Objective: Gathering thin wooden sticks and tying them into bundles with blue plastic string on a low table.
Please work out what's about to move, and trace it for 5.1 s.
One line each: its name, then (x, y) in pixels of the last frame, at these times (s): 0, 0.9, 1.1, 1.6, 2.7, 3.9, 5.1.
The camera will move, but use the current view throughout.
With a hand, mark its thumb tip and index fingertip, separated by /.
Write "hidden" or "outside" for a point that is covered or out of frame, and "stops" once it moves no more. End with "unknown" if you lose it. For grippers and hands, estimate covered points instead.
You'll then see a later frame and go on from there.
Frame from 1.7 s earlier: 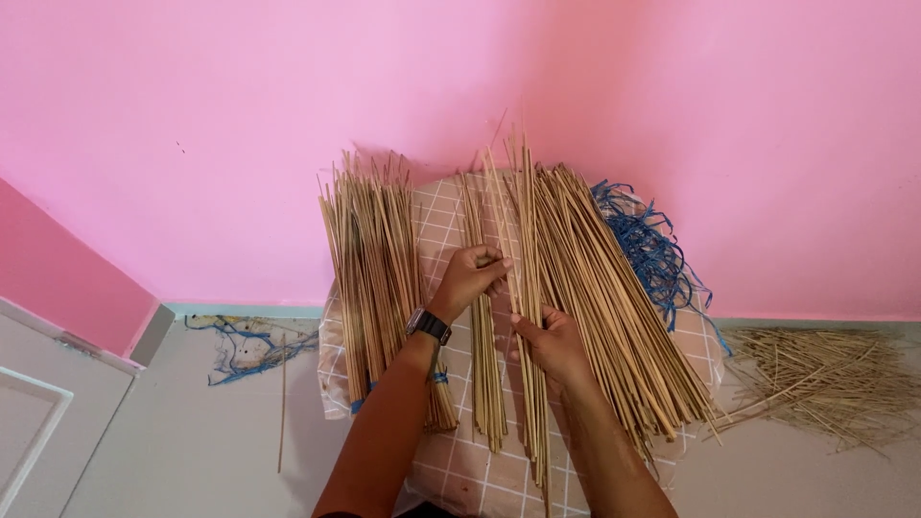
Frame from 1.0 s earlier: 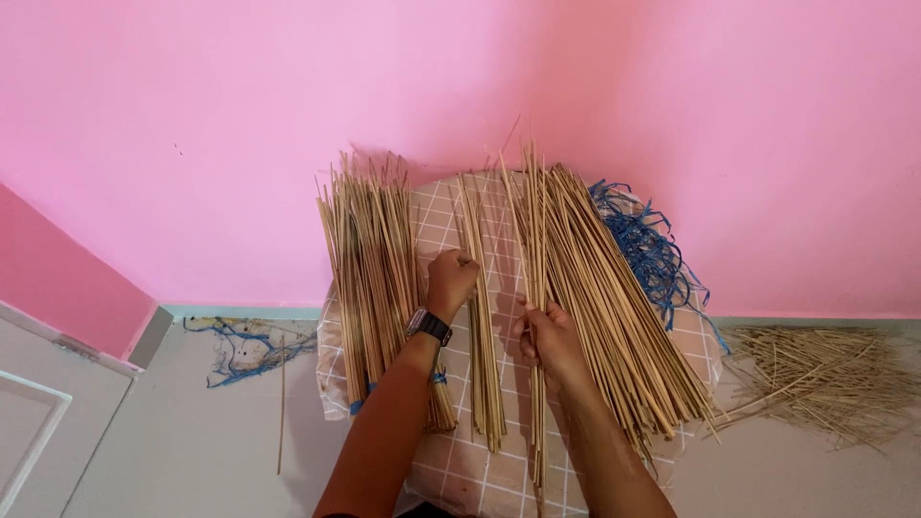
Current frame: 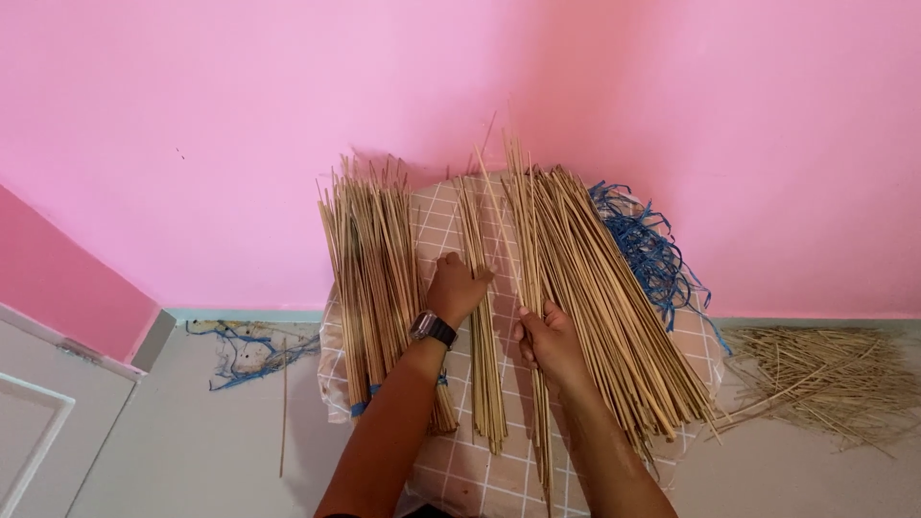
left hand: (489, 267)/(458, 262) (510, 270)/(505, 266) (493, 259)/(491, 253) (477, 287)/(472, 284) (489, 262)/(478, 260) (470, 279)/(469, 277) (479, 245)/(482, 256)

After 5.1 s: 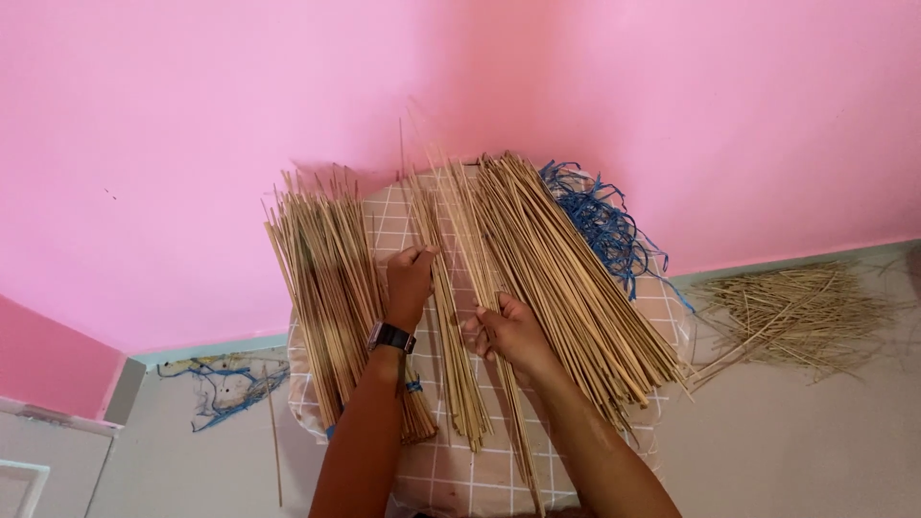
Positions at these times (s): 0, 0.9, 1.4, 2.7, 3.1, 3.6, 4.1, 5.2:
left hand: (434, 246)/(439, 257) (422, 269)/(421, 260) (458, 287)/(420, 271) (432, 246)/(440, 241) (432, 266)/(432, 269) (437, 276)/(425, 268) (456, 291)/(425, 279) (457, 257)/(464, 250)

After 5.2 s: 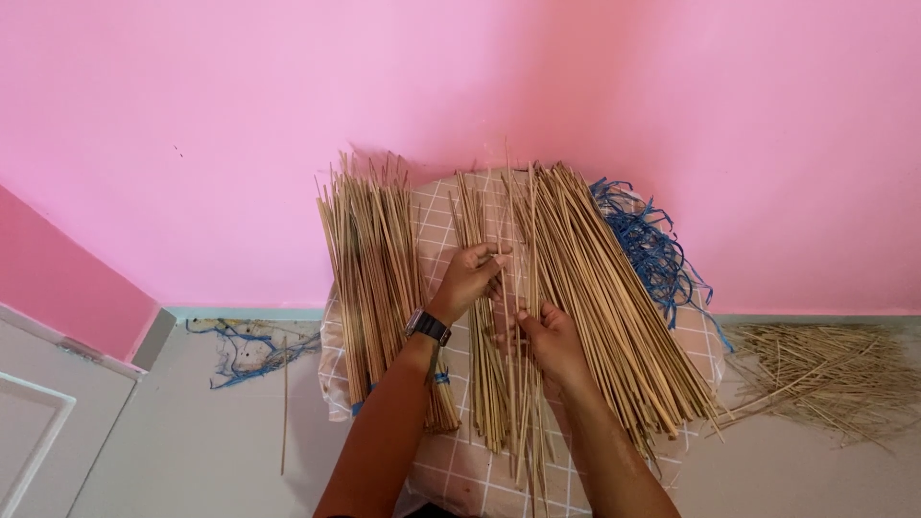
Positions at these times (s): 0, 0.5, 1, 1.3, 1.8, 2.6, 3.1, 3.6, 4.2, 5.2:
left hand: (502, 256)/(508, 250) (476, 255)/(475, 254) (473, 264)/(466, 267) (482, 275)/(462, 268) (502, 256)/(507, 262) (484, 270)/(486, 270) (478, 281)/(468, 283) (510, 265)/(515, 267) (508, 267)/(508, 275) (484, 243)/(490, 252)
right hand: (518, 313)/(512, 306) (535, 315)/(526, 312) (532, 315)/(525, 314) (527, 313)/(522, 312) (520, 315)/(514, 312) (532, 306)/(523, 312) (534, 309)/(523, 304) (530, 308)/(523, 310) (526, 308)/(516, 312) (536, 305)/(532, 308)

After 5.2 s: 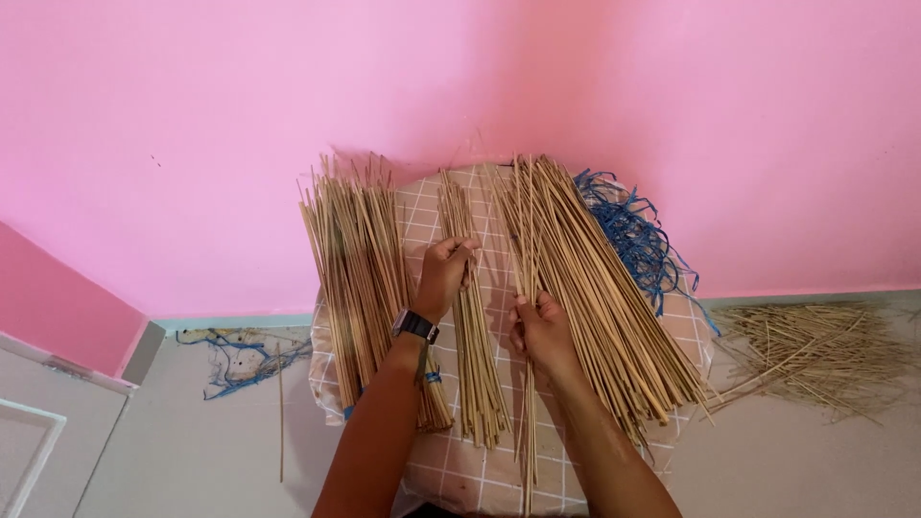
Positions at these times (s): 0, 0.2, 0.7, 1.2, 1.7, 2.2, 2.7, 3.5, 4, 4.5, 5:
left hand: (469, 240)/(475, 249) (461, 255)/(467, 260) (464, 271)/(458, 275) (506, 276)/(503, 278) (439, 232)/(448, 234) (453, 261)/(456, 277) (460, 273)/(457, 285) (488, 252)/(487, 251) (465, 256)/(460, 255) (464, 264)/(456, 263) (509, 276)/(503, 283)

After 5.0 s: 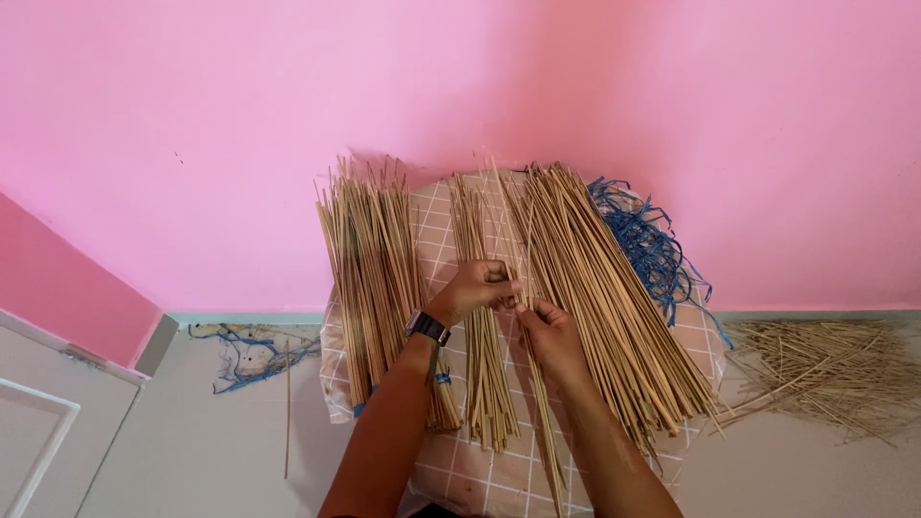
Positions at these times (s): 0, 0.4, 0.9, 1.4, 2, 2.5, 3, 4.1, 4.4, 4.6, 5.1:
handful of thin wooden sticks: (527, 314) (529, 314) (539, 314) (539, 315) (535, 314) (527, 315) (528, 313) (524, 313) (536, 299) (594, 287) hidden
left hand: (521, 282)/(514, 288) (504, 262)/(510, 270) (475, 254)/(475, 252) (482, 266)/(469, 249) (504, 264)/(512, 265) (508, 267)/(511, 266) (492, 256)/(492, 263) (491, 293)/(460, 269) (478, 292)/(456, 275) (483, 279)/(453, 265) (493, 260)/(457, 231)
right hand: (523, 310)/(520, 313) (525, 310)/(518, 312) (533, 306)/(525, 311) (531, 306)/(524, 310) (527, 310)/(523, 315) (522, 314)/(514, 310) (525, 314)/(517, 307) (526, 331)/(531, 296) (541, 313)/(541, 280) (586, 294)/(592, 259) (617, 308)/(617, 284)

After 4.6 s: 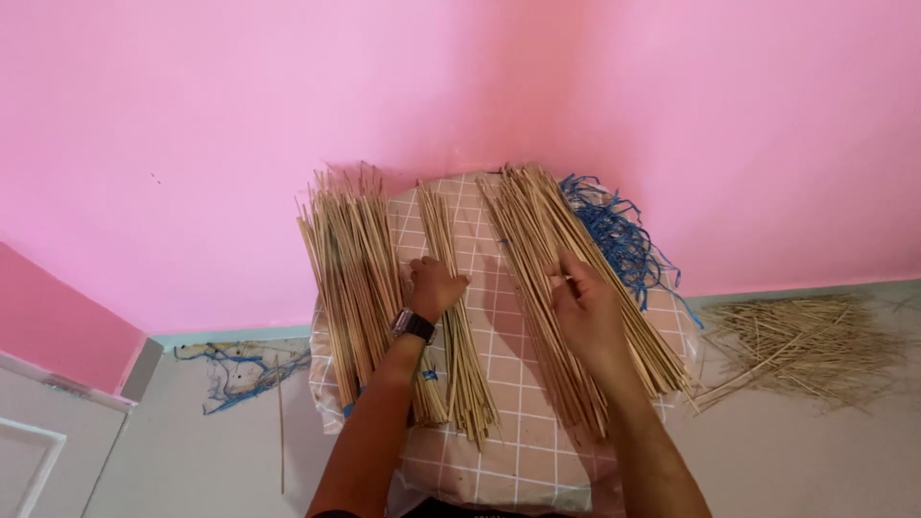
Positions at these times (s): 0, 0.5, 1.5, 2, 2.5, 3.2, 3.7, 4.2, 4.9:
bundle of thin wooden sticks: (455, 317) (455, 317) (467, 315) (468, 314) (477, 302) (537, 212) (541, 227) (547, 224) (570, 240)
left hand: (464, 277)/(434, 266) (467, 256)/(433, 231) (336, 423)/(328, 392) (412, 442)/(419, 424) (300, 386)/(322, 390) (334, 387)/(328, 372) (304, 378)/(319, 366) (356, 370)/(339, 345) (328, 368)/(317, 344)
right hand: (556, 281)/(560, 247) (592, 294)/(591, 271) (449, 307)/(462, 290) (447, 288)/(459, 295) (464, 294)/(467, 294) (499, 224)/(503, 230) (490, 299)/(499, 289) (494, 325)/(499, 318) (505, 376)/(509, 368)

